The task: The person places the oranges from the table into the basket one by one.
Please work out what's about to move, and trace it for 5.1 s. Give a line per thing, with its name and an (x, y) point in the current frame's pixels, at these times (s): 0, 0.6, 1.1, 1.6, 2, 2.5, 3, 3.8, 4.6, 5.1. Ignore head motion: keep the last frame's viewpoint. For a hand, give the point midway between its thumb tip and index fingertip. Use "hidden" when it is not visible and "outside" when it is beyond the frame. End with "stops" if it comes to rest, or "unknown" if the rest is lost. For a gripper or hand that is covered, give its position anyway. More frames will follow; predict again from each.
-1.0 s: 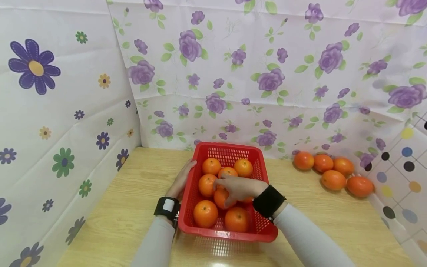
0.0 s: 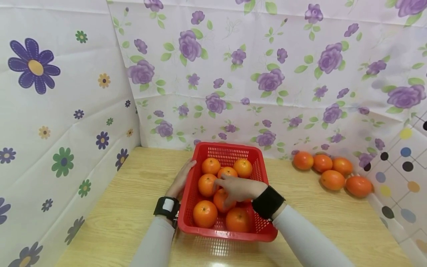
right hand: (216, 197) (221, 184) (231, 171) (250, 156) (266, 148) (279, 147) (289, 150) (312, 155) (322, 169) (321, 176)

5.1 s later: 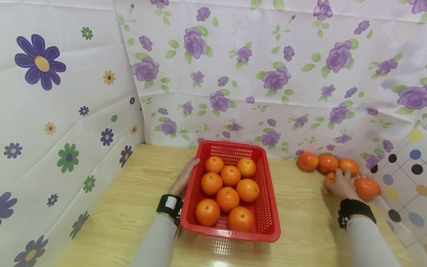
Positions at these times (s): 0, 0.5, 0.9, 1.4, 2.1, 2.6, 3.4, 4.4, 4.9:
orange: (336, 182) (337, 182) (336, 179) (327, 166) (302, 153) (287, 149) (259, 145) (239, 149) (233, 153)
right hand: (326, 177) (325, 178) (325, 175) (312, 161) (291, 150) (277, 146) (250, 142) (231, 148) (226, 153)

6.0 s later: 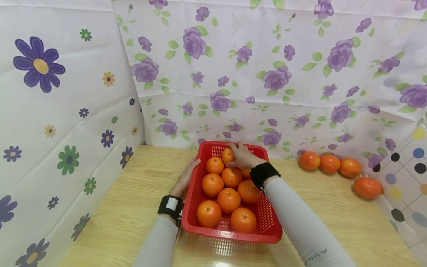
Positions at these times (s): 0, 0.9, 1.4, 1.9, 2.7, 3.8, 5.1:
right hand: (223, 154) (247, 141) (274, 139) (296, 142) (337, 152) (351, 176) unknown

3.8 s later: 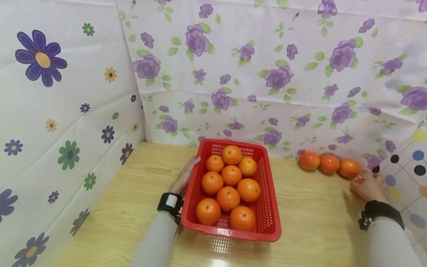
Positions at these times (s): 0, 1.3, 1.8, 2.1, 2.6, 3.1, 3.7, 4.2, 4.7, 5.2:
orange: (366, 188) hidden hidden hidden (353, 168) (343, 155) (320, 143) (296, 138) (272, 140) (254, 148)

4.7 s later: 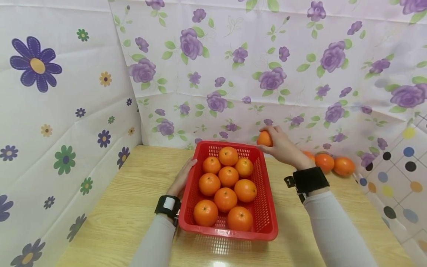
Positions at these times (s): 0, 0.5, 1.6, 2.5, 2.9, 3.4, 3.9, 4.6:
orange: (266, 140) (249, 148) (245, 169) stops
right hand: (256, 139) (239, 147) (235, 158) (237, 157) (241, 150) (258, 137) (271, 137) (290, 143)

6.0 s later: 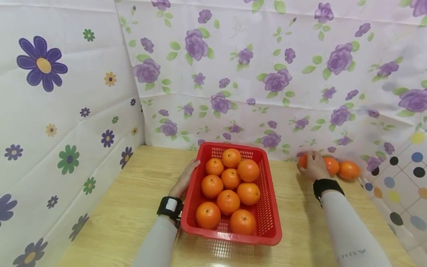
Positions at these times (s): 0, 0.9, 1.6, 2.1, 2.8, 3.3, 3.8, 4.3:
orange: (308, 163) (306, 165) (307, 157) (305, 151) (296, 141) (284, 141) (269, 140) (252, 141)
right hand: (298, 159) (295, 164) (296, 154) (296, 148) (288, 137) (276, 135) (260, 135) (244, 137)

